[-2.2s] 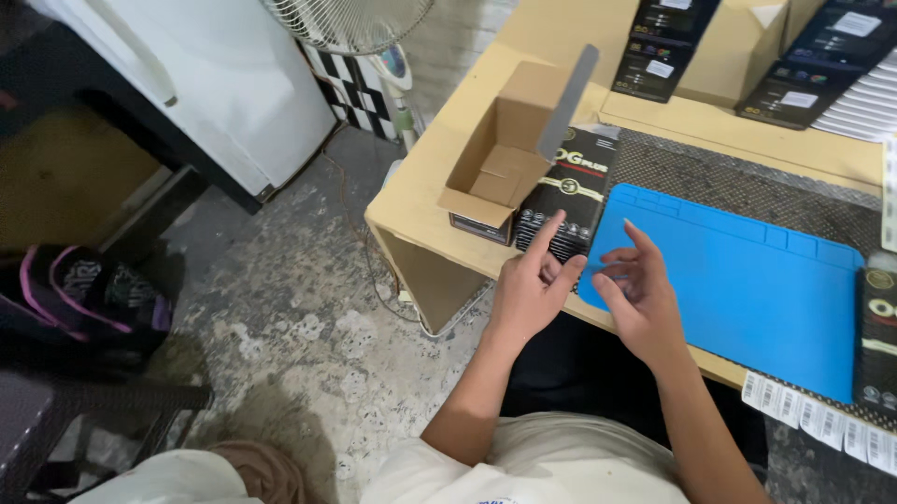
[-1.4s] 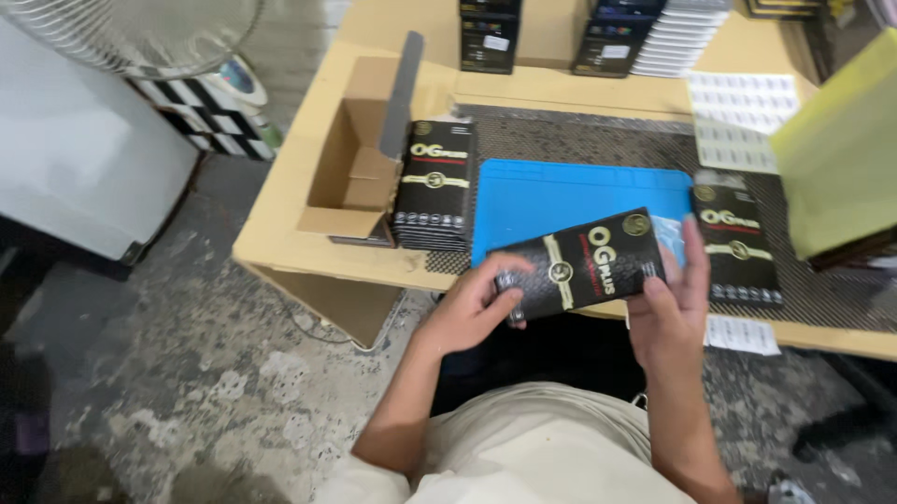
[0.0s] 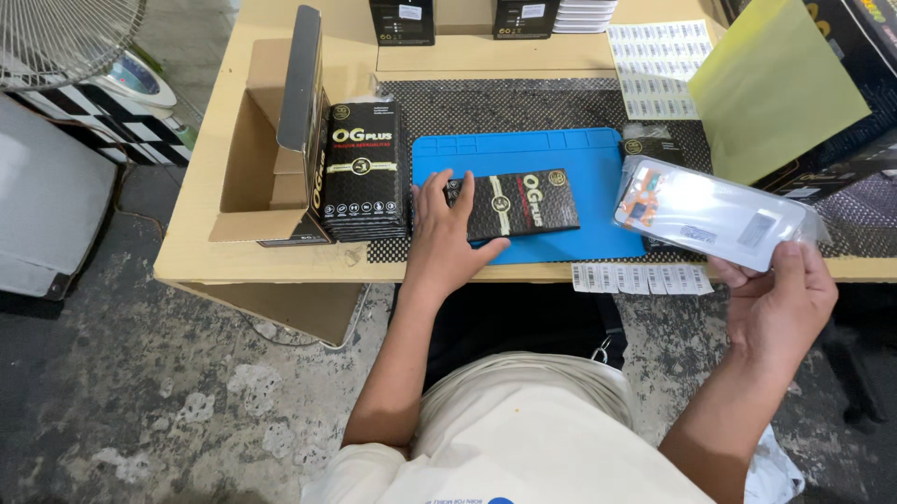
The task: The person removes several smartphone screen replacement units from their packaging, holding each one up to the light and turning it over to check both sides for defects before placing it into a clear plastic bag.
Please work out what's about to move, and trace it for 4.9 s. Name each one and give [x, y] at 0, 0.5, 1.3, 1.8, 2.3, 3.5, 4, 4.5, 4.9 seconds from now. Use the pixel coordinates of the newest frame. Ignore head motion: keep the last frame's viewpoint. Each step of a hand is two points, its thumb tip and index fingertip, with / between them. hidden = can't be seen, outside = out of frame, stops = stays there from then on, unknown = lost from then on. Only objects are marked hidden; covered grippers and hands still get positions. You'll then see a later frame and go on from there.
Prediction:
black OG Plus packaging sleeve: [507, 204] [500, 194] [477, 184] stops
smartphone replacement screen: [712, 214] [675, 226] [594, 197] [560, 167] [542, 177] [652, 180] [755, 149] [596, 162] [603, 155]
clear plastic bag: [719, 216] [684, 226] [599, 192] [564, 154] [538, 181] [566, 209] [551, 192] [517, 206] [526, 206]
left hand: [505, 239]/[472, 172] [509, 244]/[509, 220] [531, 263]/[538, 241] [500, 223]/[529, 209] [514, 238]/[526, 210] [527, 235]/[519, 193] [502, 213]/[486, 155] [504, 198]/[492, 170] [510, 225]/[504, 190]
right hand: [786, 244]/[774, 223] [754, 242]/[737, 231] [668, 143]/[658, 108] [589, 127]/[588, 112] [532, 210]/[544, 189] [728, 164]/[693, 170] [817, 172]/[789, 150] [642, 188]/[633, 169] [647, 184]/[644, 164]

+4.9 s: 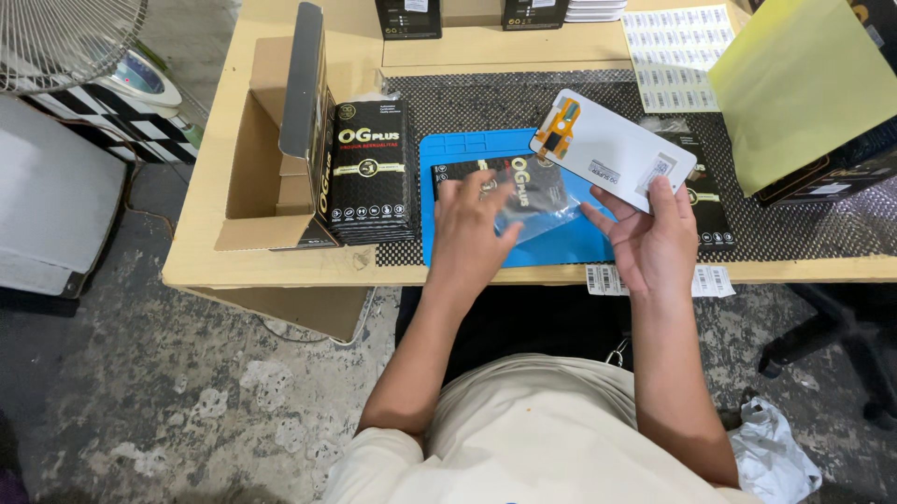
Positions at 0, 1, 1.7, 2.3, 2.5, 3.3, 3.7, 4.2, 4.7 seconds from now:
smartphone replacement screen: [612, 151] [602, 156] [534, 196] [464, 159] [464, 161] [471, 164] [475, 163] [478, 170] [483, 174]
clear plastic bag: [533, 206] [509, 195] [532, 161] stops
left hand: [516, 226]/[510, 189] [470, 200]/[492, 189] [500, 215]/[519, 227] [485, 197]/[493, 189] [485, 199]/[492, 189] [492, 200]/[499, 193] [489, 196]/[498, 190] [477, 181]/[490, 180] [481, 190]/[490, 192]
right hand: [659, 181]/[656, 161] [656, 177]/[651, 147] [544, 133]/[545, 135] [527, 199]/[521, 174] [521, 205]/[512, 183] [528, 206]/[528, 173] [530, 207]/[532, 173] [487, 247]/[525, 169] [496, 244]/[525, 179]

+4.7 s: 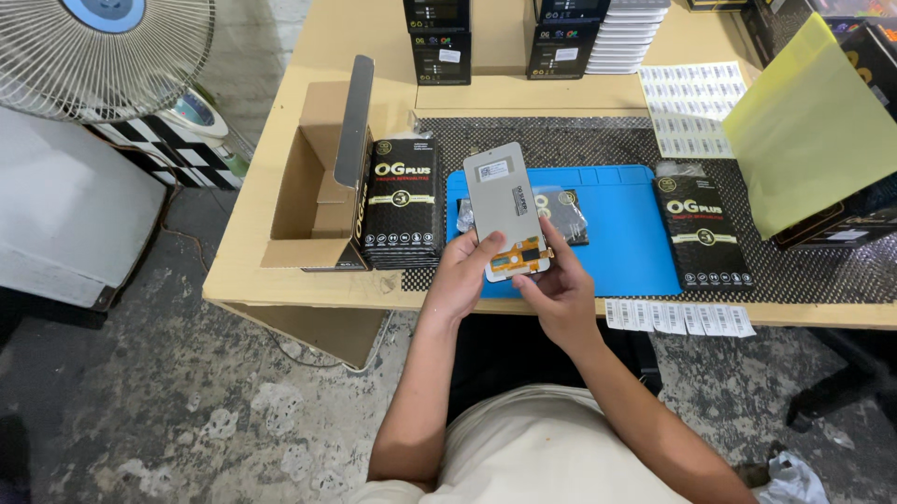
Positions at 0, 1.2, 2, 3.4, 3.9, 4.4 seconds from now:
smartphone replacement screen: [507, 211] [502, 211] [505, 215] [492, 219] [500, 230] [514, 246]
left hand: [505, 226]/[513, 228] [500, 231]/[507, 233] [509, 247]/[512, 226] [477, 250]/[491, 216] [488, 261]/[504, 226] [487, 268]/[510, 245]
right hand: [517, 277]/[546, 217] [527, 277]/[543, 229] [522, 290]/[541, 239] [501, 292]/[508, 229] [520, 268]/[534, 212] [554, 217]/[549, 197]

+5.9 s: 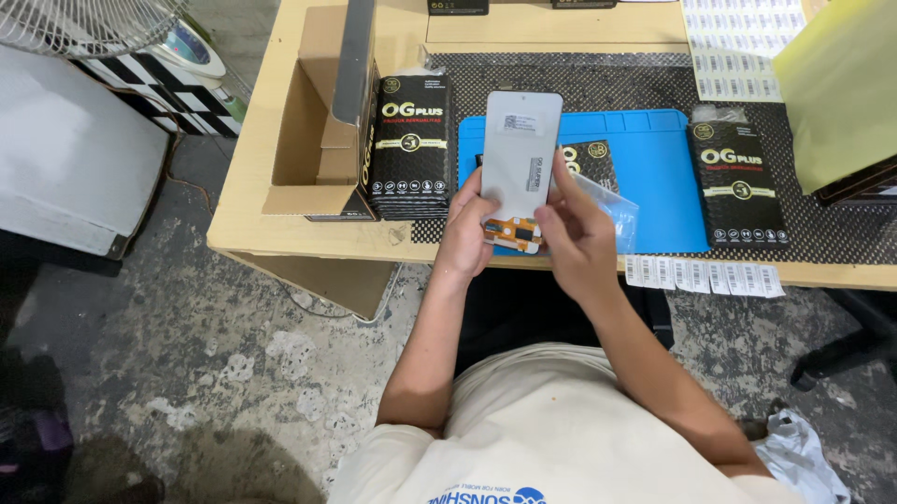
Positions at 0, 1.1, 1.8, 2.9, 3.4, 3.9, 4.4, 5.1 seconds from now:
smartphone replacement screen: [519, 171] [557, 147] [558, 154] [566, 211] [561, 217] [560, 193] [609, 127] [595, 153]
left hand: [499, 207]/[508, 167] [552, 224]/[538, 157] [554, 250]/[571, 240] [586, 207]/[589, 166] [575, 202]/[585, 195] [537, 212]/[512, 150] [583, 219]/[592, 198] [528, 196]/[536, 176]
right hand: [542, 208]/[556, 157] [558, 200]/[584, 149] [563, 221]/[569, 156] [559, 259]/[562, 191] [552, 261]/[557, 188] [563, 246]/[589, 175] [594, 198]/[670, 144] [695, 131]/[704, 104]

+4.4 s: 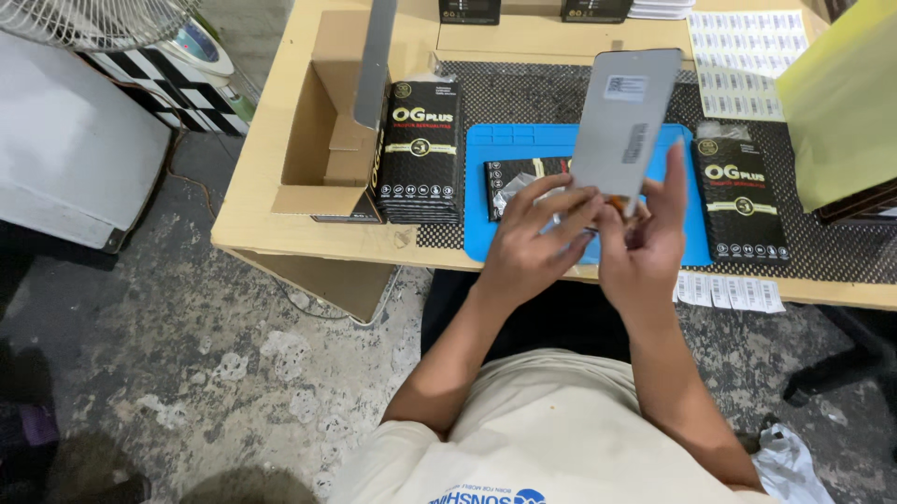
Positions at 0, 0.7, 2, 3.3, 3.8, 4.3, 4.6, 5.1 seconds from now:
smartphone replacement screen: [621, 136] [604, 161] [605, 158] [611, 174] [609, 176] [609, 181] [611, 186] [614, 192]
left hand: [592, 227]/[602, 206] [536, 202]/[545, 182] [552, 210]/[550, 169] [533, 199]/[533, 174] [531, 201]/[528, 181] [531, 209]/[526, 182] [539, 216]/[543, 184] [534, 219]/[537, 189]
right hand: [603, 205]/[681, 155] [705, 143]/[715, 117] [697, 150]/[760, 118] [670, 250]/[704, 241] [671, 255]/[717, 252] [692, 258]/[734, 249] [698, 259]/[740, 250] [698, 270]/[744, 271]

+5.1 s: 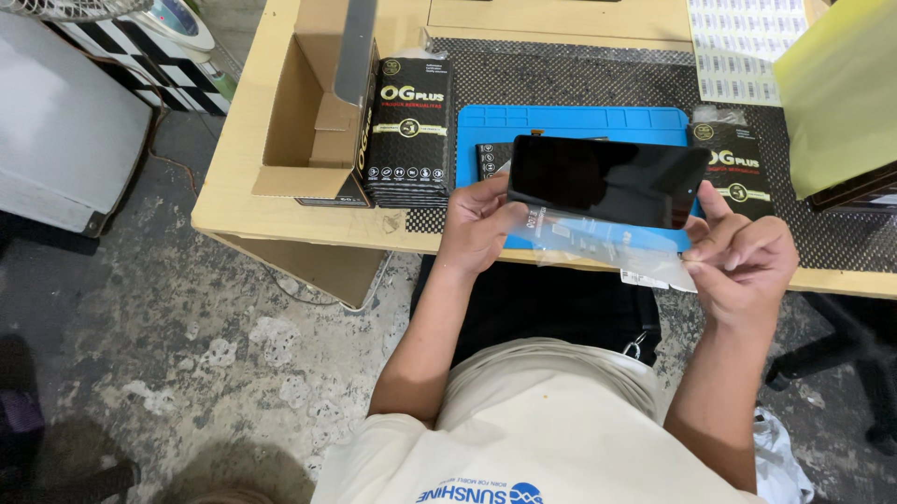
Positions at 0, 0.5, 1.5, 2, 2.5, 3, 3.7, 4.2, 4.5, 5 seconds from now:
smartphone replacement screen: [608, 181] [610, 186] [604, 184] [601, 184] [597, 199] [596, 210] [600, 227] stops
left hand: [527, 207]/[530, 177] [525, 210]/[529, 180] [537, 208]/[546, 165] [517, 192]/[534, 168] [512, 186]/[529, 169] [522, 186]/[538, 192] [527, 189]/[543, 179] [523, 191]/[531, 180] [522, 192]/[536, 179] [525, 195]/[529, 195]
right hand: [691, 260]/[736, 262] [690, 262]/[741, 270] [717, 204]/[752, 219] [694, 216]/[714, 204] [679, 233]/[686, 226] [676, 238]/[682, 236] [693, 217]/[704, 220] [711, 205]/[714, 205] [703, 202]/[705, 203] [710, 203]/[716, 204]

